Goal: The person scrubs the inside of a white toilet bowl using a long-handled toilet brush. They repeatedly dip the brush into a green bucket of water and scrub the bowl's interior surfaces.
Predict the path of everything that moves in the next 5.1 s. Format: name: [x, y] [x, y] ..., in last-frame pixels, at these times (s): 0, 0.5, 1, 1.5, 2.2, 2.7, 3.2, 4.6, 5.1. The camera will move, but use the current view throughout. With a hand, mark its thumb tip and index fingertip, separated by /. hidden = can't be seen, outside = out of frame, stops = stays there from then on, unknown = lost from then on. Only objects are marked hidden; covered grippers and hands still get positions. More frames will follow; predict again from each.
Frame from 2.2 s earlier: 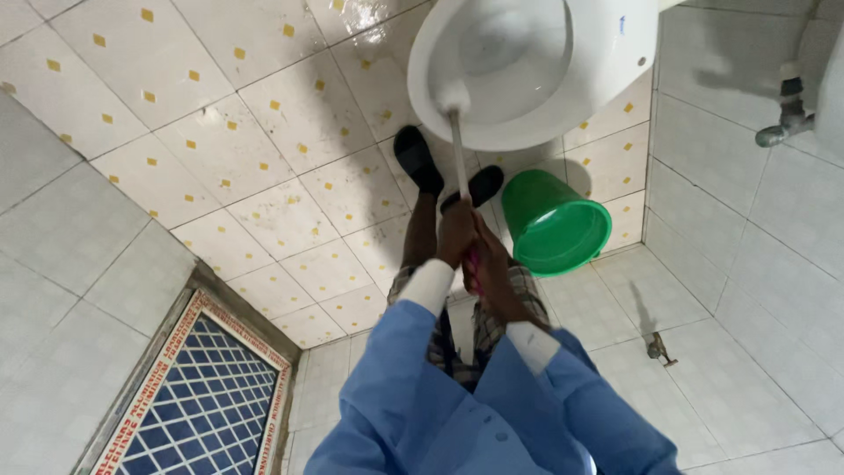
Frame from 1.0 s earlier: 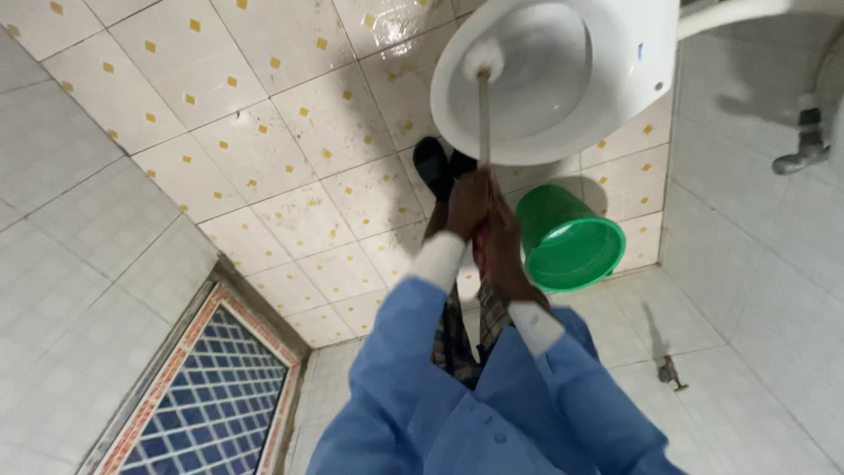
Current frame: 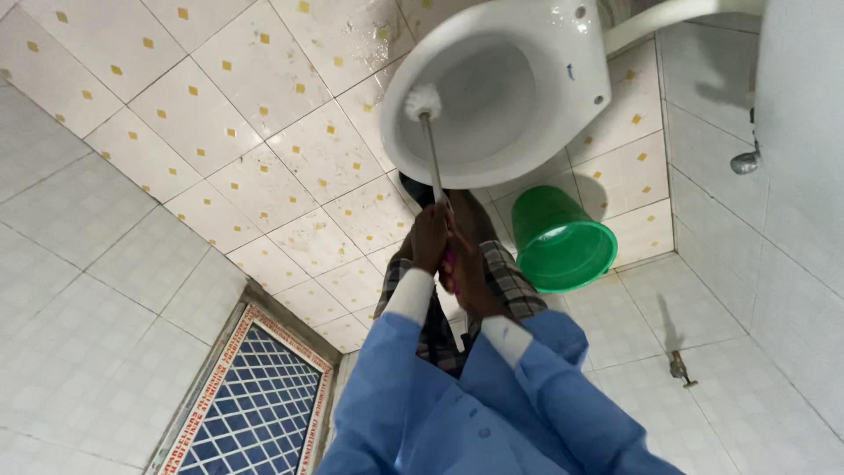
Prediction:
long-handled toilet brush: [437, 175] [454, 156] [447, 140] [422, 123] [414, 141] [444, 114] [470, 99] [478, 75] [473, 59]
left hand: [441, 198]/[447, 217] [456, 193]/[457, 212] [434, 186]/[436, 190] [388, 171]/[393, 184] [396, 203]/[399, 192] [414, 167]/[414, 161] [414, 159]/[422, 142] [423, 80]/[409, 104] [421, 65]/[402, 80]
right hand: [451, 233]/[437, 237] [463, 234]/[448, 246] [431, 206]/[438, 183] [388, 182]/[402, 160] [393, 186]/[386, 168] [426, 152]/[421, 137] [458, 139]/[437, 140] [421, 93]/[438, 89] [423, 70]/[441, 71]

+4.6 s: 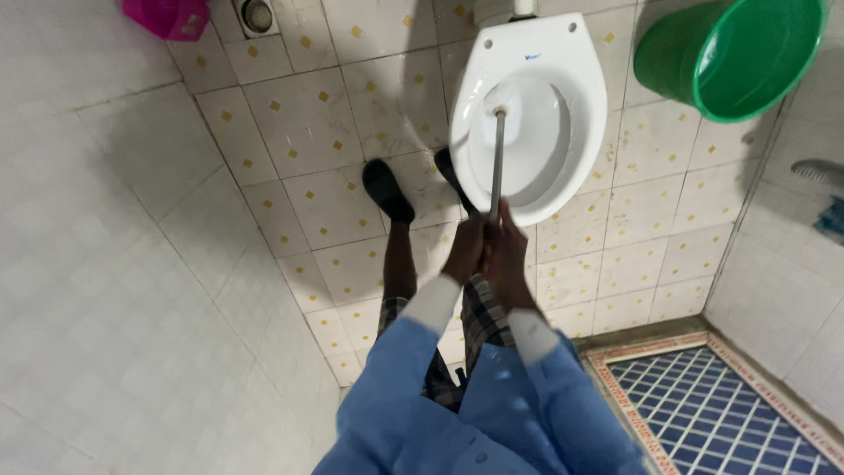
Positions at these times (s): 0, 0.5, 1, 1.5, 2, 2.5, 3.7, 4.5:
long-handled toilet brush: [498, 169] [488, 185] [512, 151] [547, 143] [578, 134] [595, 137] [549, 120] [555, 114]
left hand: [485, 213]/[496, 229] [477, 221]/[480, 238] [490, 180]/[493, 196] [529, 170]/[528, 186] [557, 158]/[556, 172] [581, 155]/[580, 175] [517, 141]/[514, 158] [511, 146]/[490, 157]
right hand: [493, 223]/[495, 202] [482, 238]/[487, 215] [506, 197]/[506, 179] [552, 180]/[543, 166] [589, 168]/[585, 157] [600, 166]/[589, 151] [522, 155]/[526, 143] [492, 162]/[518, 154]

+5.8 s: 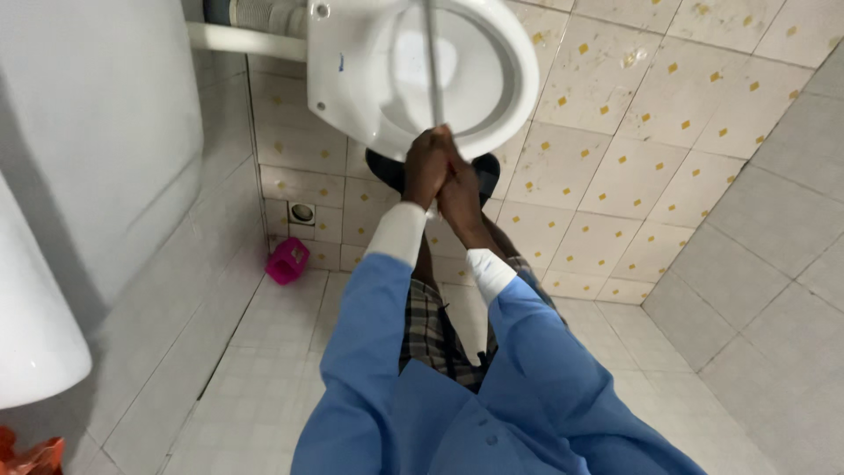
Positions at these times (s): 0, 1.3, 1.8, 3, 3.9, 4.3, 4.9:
long-handled toilet brush: [434, 73] [495, 97] [495, 106] [497, 165] [478, 229] [484, 207] [459, 226]
left hand: [436, 133]/[446, 147] [488, 156]/[487, 164] [489, 169]/[488, 178] [473, 211]/[464, 215] [466, 275]/[467, 281] [473, 263]/[473, 264] [470, 278]/[476, 286]
right hand: [439, 168]/[434, 145] [496, 182]/[492, 154] [499, 196]/[498, 171] [457, 230]/[457, 212] [459, 300]/[474, 276] [461, 291]/[464, 280] [474, 308]/[473, 285]

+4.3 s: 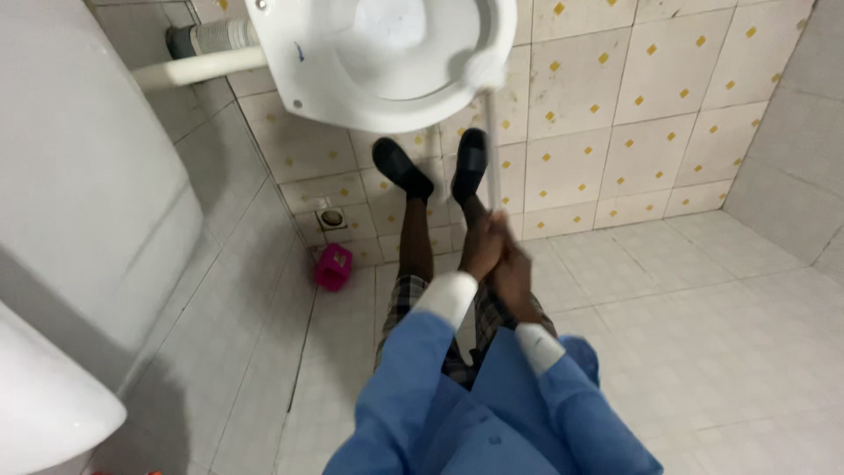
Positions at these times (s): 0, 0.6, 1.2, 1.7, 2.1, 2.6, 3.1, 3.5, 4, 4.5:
long-handled toilet brush: [492, 156] [473, 185] [448, 179] [481, 173] [415, 183] [391, 179] [328, 183] [343, 165] [322, 146] [339, 79]
left hand: [498, 218]/[500, 219] [500, 235]/[511, 242] [491, 232]/[500, 236] [493, 231]/[494, 232] [440, 242]/[451, 243] [420, 236]/[432, 239] [356, 237]/[367, 234] [384, 217]/[398, 218] [371, 185]/[388, 183] [377, 120]/[394, 125]
right hand: [493, 252]/[495, 239] [514, 265]/[507, 242] [509, 259]/[502, 237] [495, 263]/[490, 246] [446, 277]/[440, 256] [420, 267]/[420, 242] [376, 259]/[369, 231] [383, 251]/[377, 222] [390, 216]/[377, 187] [399, 154]/[382, 122]

